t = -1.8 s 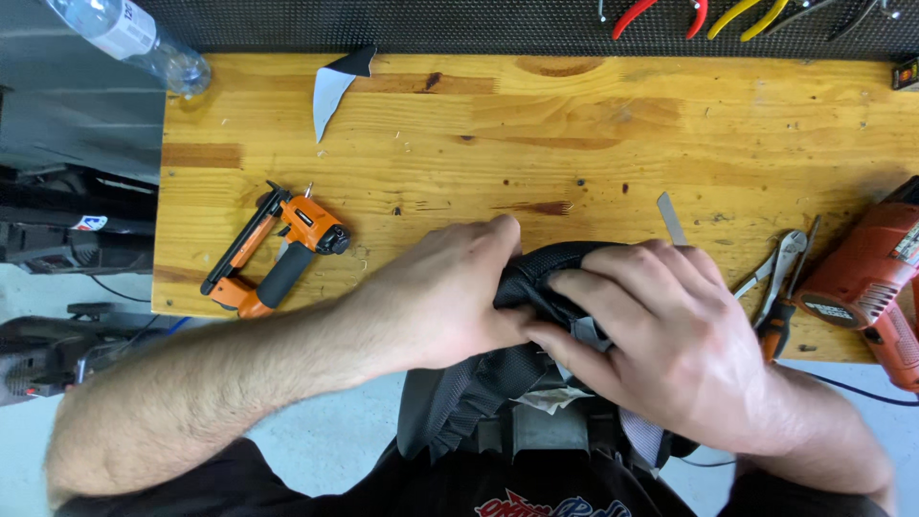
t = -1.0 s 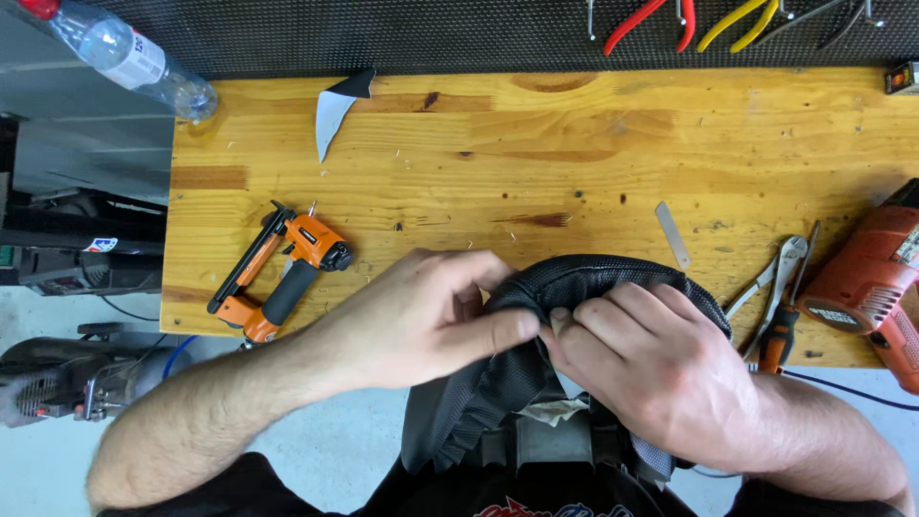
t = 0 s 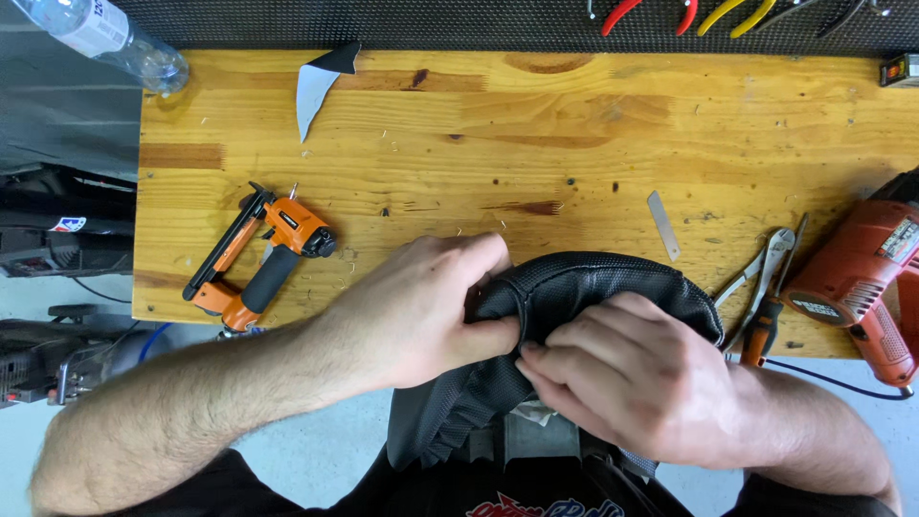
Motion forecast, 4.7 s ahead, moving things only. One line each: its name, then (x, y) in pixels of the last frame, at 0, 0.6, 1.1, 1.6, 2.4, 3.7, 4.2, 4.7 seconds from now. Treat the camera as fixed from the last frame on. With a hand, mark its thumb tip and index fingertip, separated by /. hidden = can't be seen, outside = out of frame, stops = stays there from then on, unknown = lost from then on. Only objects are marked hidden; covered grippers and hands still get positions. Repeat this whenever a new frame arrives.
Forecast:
motorcycle seat with black cover: (546, 365) (541, 367) (534, 363) (539, 363) (540, 364) (562, 365) (578, 375) (580, 377)
left hand: (511, 328)/(482, 296) (527, 325)/(503, 307) (522, 336)/(514, 286) (513, 319)/(528, 253) (518, 325)/(505, 296) (509, 323)/(494, 325) (520, 329)/(547, 255) (516, 332)/(539, 293)
right hand: (525, 373)/(534, 354) (530, 378)/(526, 350) (530, 375)/(528, 345) (578, 327)/(588, 335) (543, 321)/(555, 314) (675, 370)/(679, 333) (694, 376)/(705, 298) (691, 349)/(698, 323)

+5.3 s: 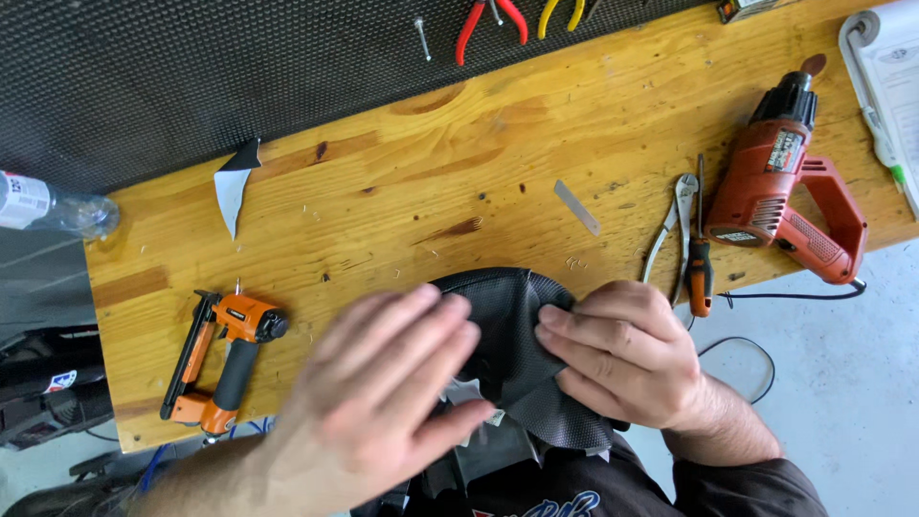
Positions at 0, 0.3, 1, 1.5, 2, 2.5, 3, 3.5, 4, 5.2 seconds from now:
left hand: (494, 403)/(473, 332) (502, 396)/(540, 336) (513, 400)/(534, 341) (511, 403)/(518, 344) (509, 401)/(520, 341) (504, 384)/(508, 336) (492, 386)/(497, 328) (510, 396)/(500, 344) (442, 453)/(465, 409) (375, 386)/(372, 330)
right hand: (559, 362)/(545, 328) (568, 374)/(550, 345) (557, 362)/(547, 353) (561, 366)/(547, 353) (541, 377)/(535, 351) (549, 371)/(543, 356) (564, 392)/(589, 337) (565, 375)/(582, 318) (571, 367)/(588, 312) (590, 338)/(608, 281)

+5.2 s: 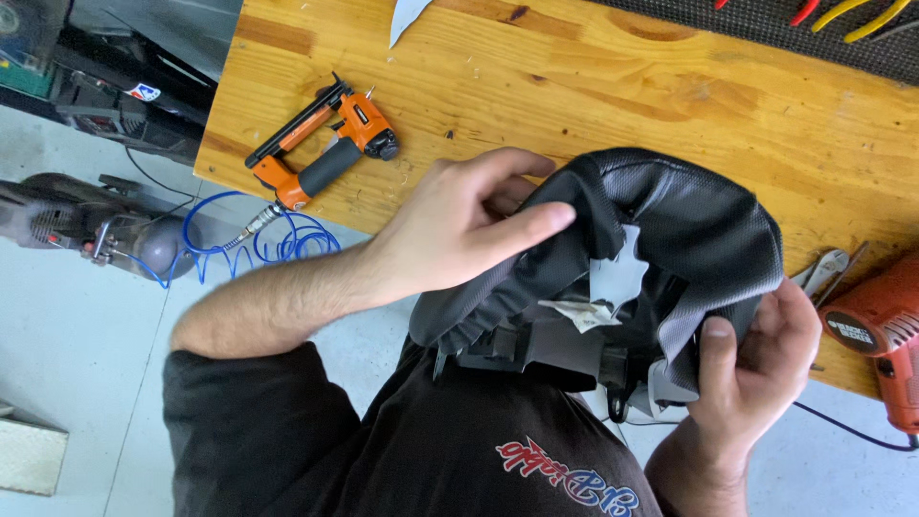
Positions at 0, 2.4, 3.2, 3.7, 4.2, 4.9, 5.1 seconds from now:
motorcycle seat with black cover: (610, 280) (529, 403) (522, 281) (498, 289) (492, 288) (478, 281) (483, 281)
left hand: (561, 226)/(556, 183) (377, 422)/(399, 338) (419, 324)/(419, 272) (413, 353)/(421, 260) (460, 242)/(461, 231) stops
right hand: (722, 323)/(780, 285) (708, 457)/(741, 435) (614, 306)/(637, 275) (586, 315)/(620, 281) (564, 327)/(612, 295) (476, 250)/(476, 248) (453, 254)/(473, 226)

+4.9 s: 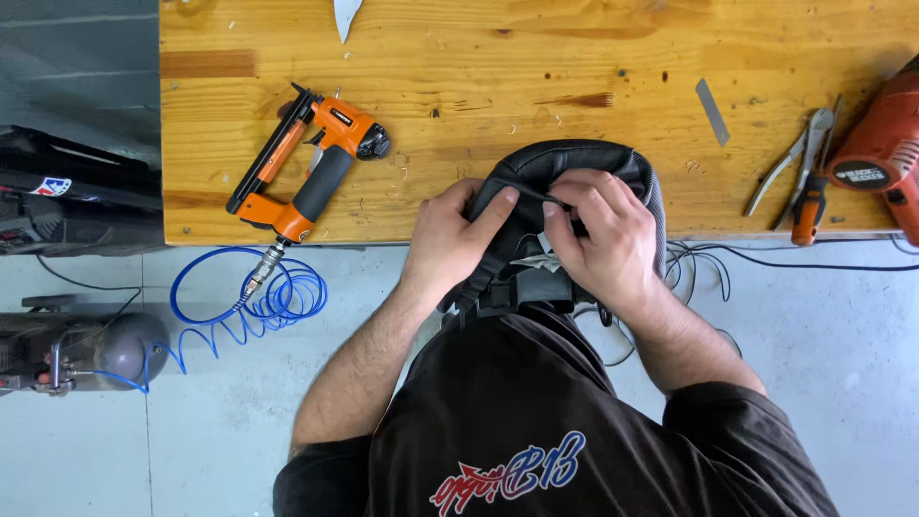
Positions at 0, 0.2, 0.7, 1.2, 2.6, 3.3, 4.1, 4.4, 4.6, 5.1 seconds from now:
motorcycle seat with black cover: (553, 233) (557, 230) (570, 219) (571, 222) (564, 217) (563, 210) (560, 202) (557, 205) stops
left hand: (514, 191)/(500, 195) (517, 196)/(500, 195) (562, 249)/(525, 189) (515, 220)/(496, 231) (514, 235)/(518, 200) (517, 231)/(529, 207) (515, 230)/(520, 210) (508, 231)/(515, 211) (511, 231)/(515, 212) (501, 217)/(504, 212)
right hand: (549, 198)/(549, 195) (521, 212)/(541, 173) (560, 209)/(544, 191) (549, 210)/(540, 199) (531, 184)/(526, 178) (533, 185)/(528, 183) (511, 221)/(517, 170) (535, 175)/(525, 166) (544, 170)/(524, 165) (526, 185)/(523, 164)

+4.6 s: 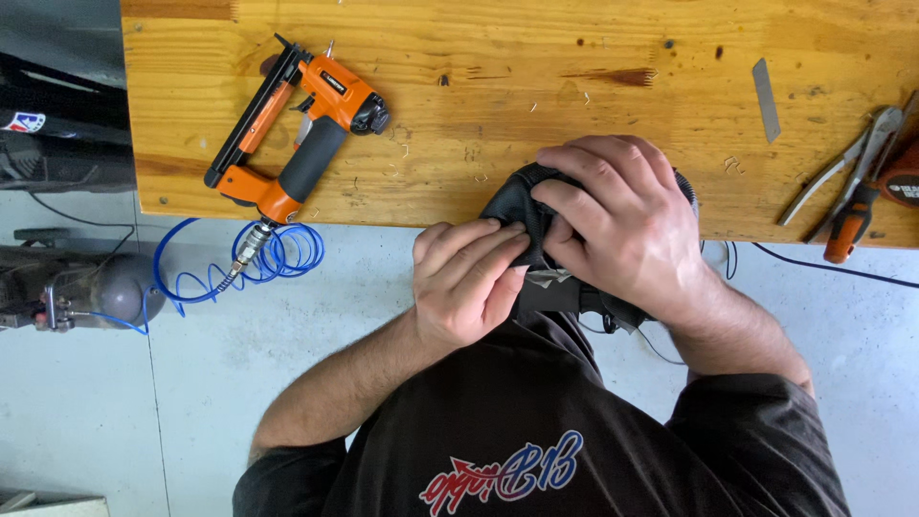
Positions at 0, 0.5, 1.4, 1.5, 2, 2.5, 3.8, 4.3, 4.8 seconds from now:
motorcycle seat with black cover: (577, 241) (581, 245) (572, 241) (572, 241) (572, 236) (565, 236) (569, 261) (591, 250) (599, 241)
left hand: (520, 267)/(526, 239) (510, 253)/(514, 241) (510, 247)/(526, 229) (522, 256)/(531, 225) (548, 270)/(537, 217) (517, 219)/(517, 185) (516, 216)/(514, 158) (521, 216)/(525, 195) (522, 209)/(521, 194)
right hand: (565, 195)/(542, 188) (542, 208)/(541, 187) (545, 199)/(513, 208) (542, 200)/(525, 212) (580, 202)/(539, 217) (564, 204)/(541, 220) (534, 207)/(567, 203) (551, 235)/(545, 234) (558, 202)/(552, 200)

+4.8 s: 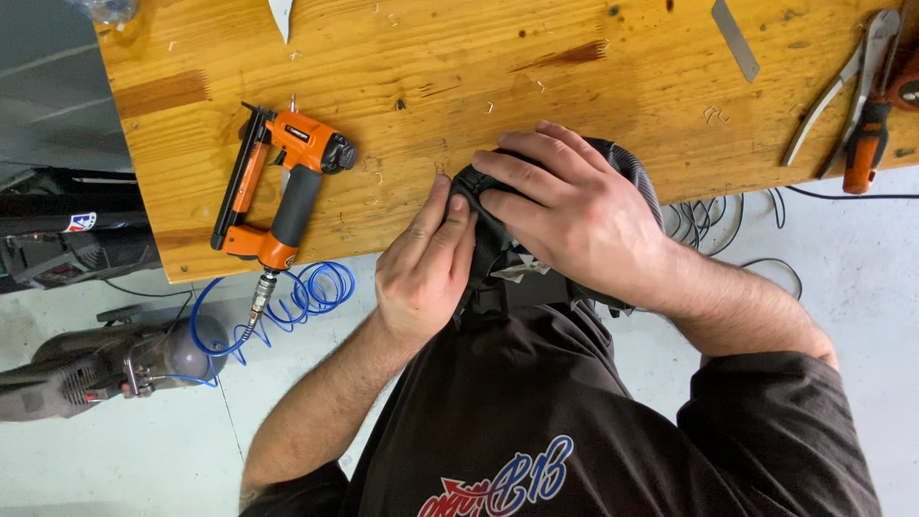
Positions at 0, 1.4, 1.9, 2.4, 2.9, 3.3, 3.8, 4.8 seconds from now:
motorcycle seat with black cover: (549, 230) (530, 244) (532, 248) (535, 243) (528, 238) (526, 238) (525, 239) (518, 242)
left hand: (472, 213)/(463, 200) (457, 226)/(476, 206) (447, 233)/(475, 210) (468, 235)/(468, 223) (478, 204)/(449, 207) (478, 198)/(446, 190) (479, 207)/(446, 209) (473, 214)/(447, 180)
right hand: (495, 201)/(489, 200) (469, 226)/(493, 193) (477, 224)/(506, 224) (492, 217)/(523, 225) (484, 211)/(518, 223) (477, 221)/(481, 206) (480, 209)/(496, 205) (480, 206)/(502, 208)

